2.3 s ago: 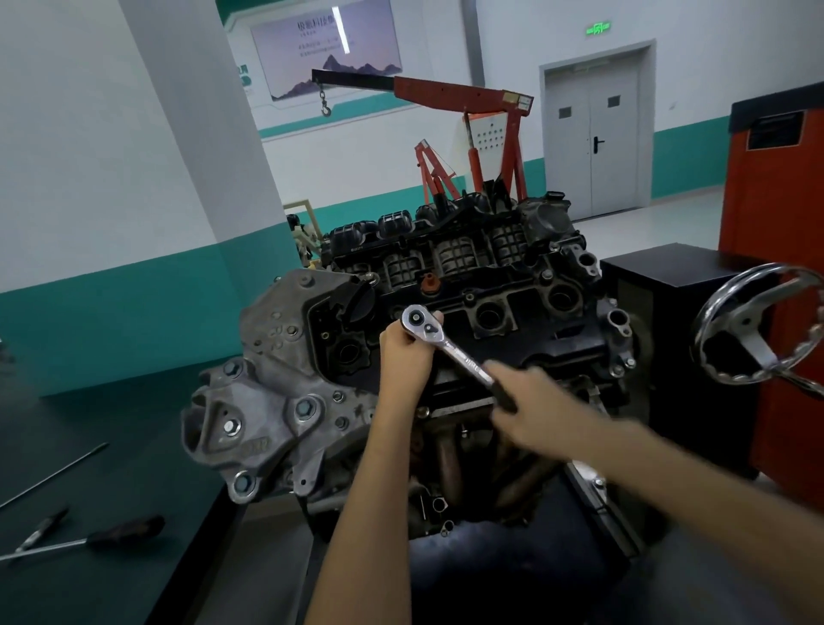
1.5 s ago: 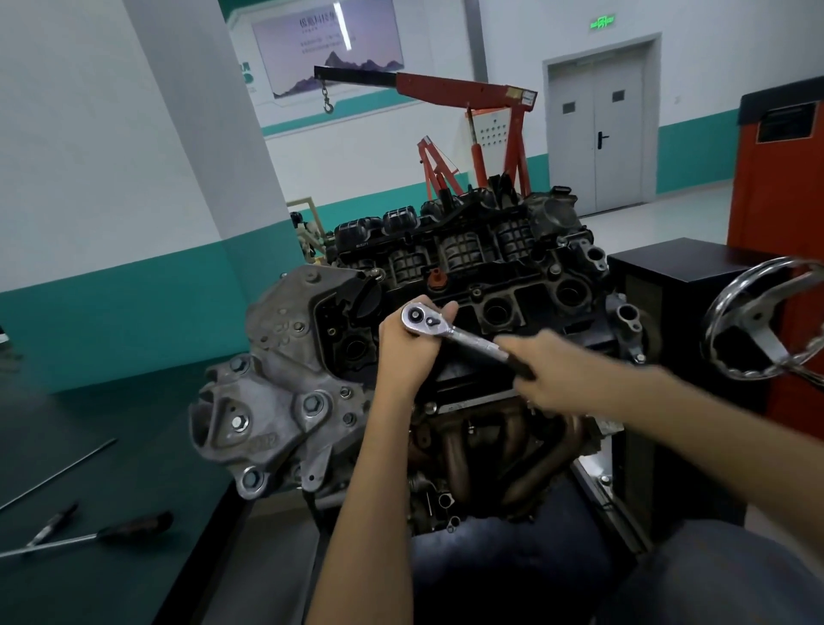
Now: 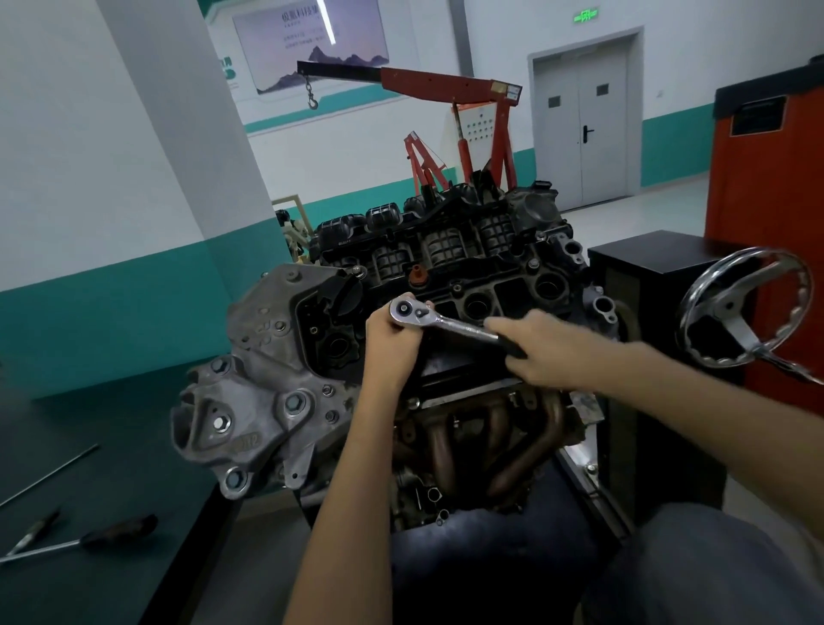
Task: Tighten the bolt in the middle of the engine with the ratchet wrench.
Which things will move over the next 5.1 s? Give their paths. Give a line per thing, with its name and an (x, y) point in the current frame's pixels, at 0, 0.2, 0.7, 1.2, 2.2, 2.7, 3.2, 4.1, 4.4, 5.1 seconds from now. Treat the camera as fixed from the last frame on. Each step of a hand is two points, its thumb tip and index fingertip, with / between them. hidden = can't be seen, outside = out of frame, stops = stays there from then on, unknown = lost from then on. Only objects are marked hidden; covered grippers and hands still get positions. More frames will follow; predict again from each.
chrome ratchet wrench with black grip and extension: (474, 332) (472, 324) (465, 350) (413, 378) (469, 345) (421, 375) (465, 328) (447, 371) (446, 367) (428, 375)
left hand: (425, 308)/(426, 328) (418, 311)/(431, 322) (428, 305)/(419, 327) (421, 308)/(403, 326) (425, 314)/(418, 330) (421, 301)/(402, 325) (418, 314)/(425, 326) (424, 301)/(420, 330) (424, 306)/(421, 329) (419, 300)/(411, 332)
right hand: (501, 359)/(487, 345) (502, 339)/(489, 322) (489, 387)/(477, 368) (406, 433)/(406, 404) (495, 379)/(474, 361) (419, 433)/(416, 409) (498, 341)/(483, 323) (459, 418)/(461, 402) (465, 417)/(450, 396) (438, 426)/(429, 403)

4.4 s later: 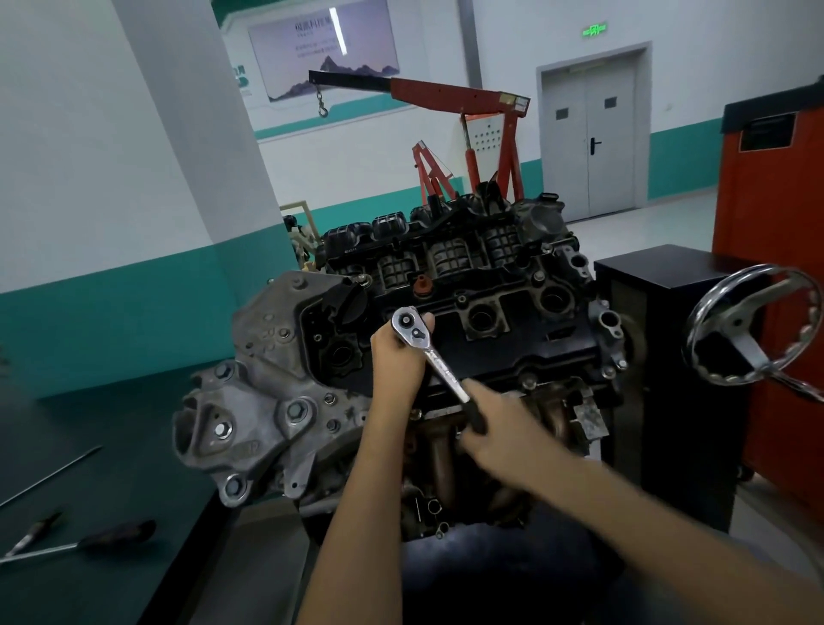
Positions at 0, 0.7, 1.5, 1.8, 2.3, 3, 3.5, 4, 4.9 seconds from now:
chrome ratchet wrench with black grip and extension: (449, 379) (431, 386) (447, 380) (465, 329) (446, 379) (431, 384) (460, 365) (476, 334) (471, 331)
left hand: (429, 316)/(424, 339) (423, 311)/(414, 342) (429, 315)/(417, 344) (430, 307)/(413, 338) (431, 308)/(411, 338) (423, 308)/(408, 334) (424, 310)/(410, 335) (428, 316)/(426, 335) (425, 319)/(434, 330)
right hand: (467, 430)/(452, 408) (439, 438)/(432, 415) (462, 427)/(449, 406) (500, 339)/(474, 327) (462, 430)/(447, 407) (437, 439)/(433, 419) (482, 400)/(480, 380) (509, 351)/(489, 329) (506, 341)/(486, 321)

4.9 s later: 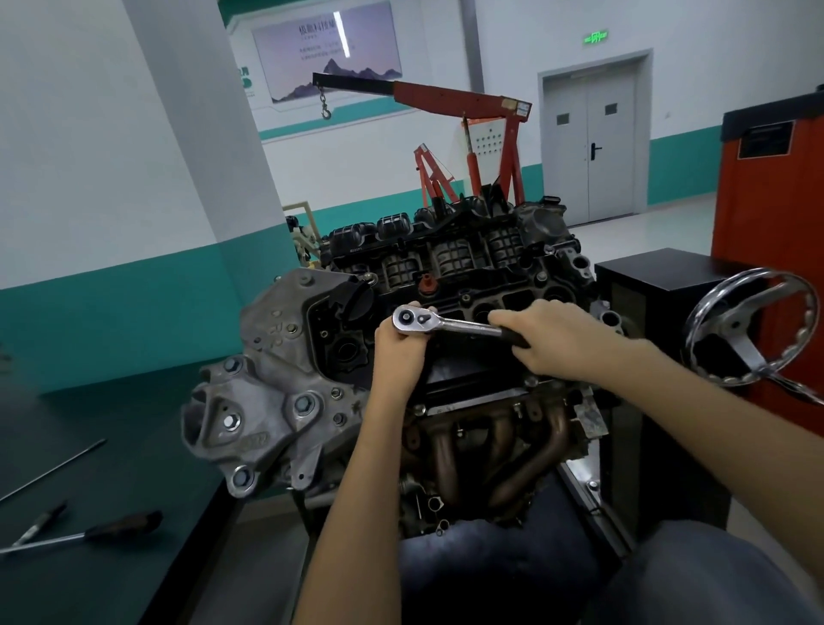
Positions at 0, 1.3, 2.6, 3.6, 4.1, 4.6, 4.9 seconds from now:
chrome ratchet wrench with black grip and extension: (475, 329) (476, 350) (422, 386) (484, 322) (429, 384) (477, 365) (475, 351)
left hand: (429, 317)/(440, 327) (435, 314)/(439, 331) (430, 309)/(413, 335) (432, 322)/(445, 328) (431, 308)/(413, 333) (458, 283)/(450, 317) (452, 266)/(452, 298)
right hand: (509, 338)/(490, 319) (504, 386)/(485, 360) (418, 441)/(418, 415) (522, 339)/(496, 322) (417, 437)/(430, 437) (467, 406)/(494, 424) (463, 388)/(490, 407)

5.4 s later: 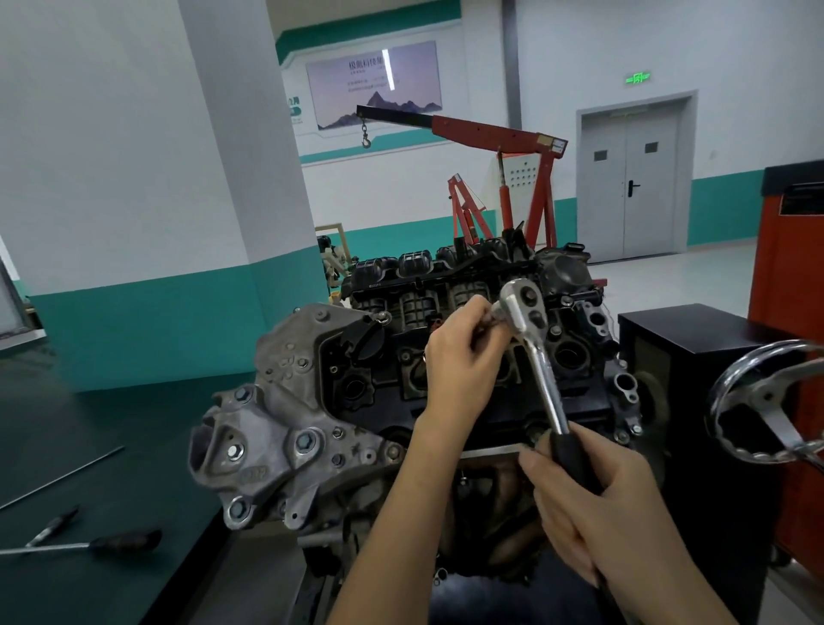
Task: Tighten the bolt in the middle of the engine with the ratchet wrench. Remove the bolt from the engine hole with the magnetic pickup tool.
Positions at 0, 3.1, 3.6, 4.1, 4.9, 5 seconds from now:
chrome ratchet wrench with black grip and extension: (551, 397) outside stops
flexible magnetic pickup tool with black handle: (58, 548) hidden (17, 247) (399, 421) (483, 369) (474, 378)

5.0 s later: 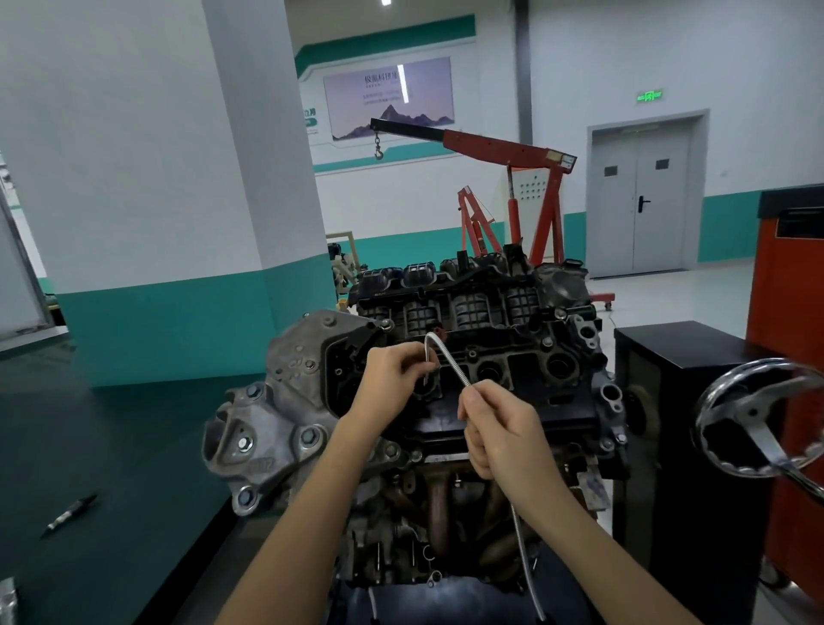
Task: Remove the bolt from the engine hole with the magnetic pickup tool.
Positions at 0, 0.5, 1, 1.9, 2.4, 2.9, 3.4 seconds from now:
flexible magnetic pickup tool with black handle: (466, 383) (444, 372) (468, 341) (525, 285) (609, 257) (482, 277) hidden
spark plug (bolt) with white ceramic end: hidden hidden hidden (429, 353) (398, 347) (434, 452) hidden
left hand: (430, 364)/(435, 361) (430, 356)/(433, 361) (409, 372)/(409, 356) (434, 353)/(431, 358) (401, 340)/(411, 361) (439, 456)/(449, 477) unknown
right hand: (466, 390)/(463, 422) (439, 372)/(430, 397) (462, 335)/(453, 365) (524, 291)/(509, 322) (612, 262)/(592, 291) (485, 281)/(463, 305) unknown

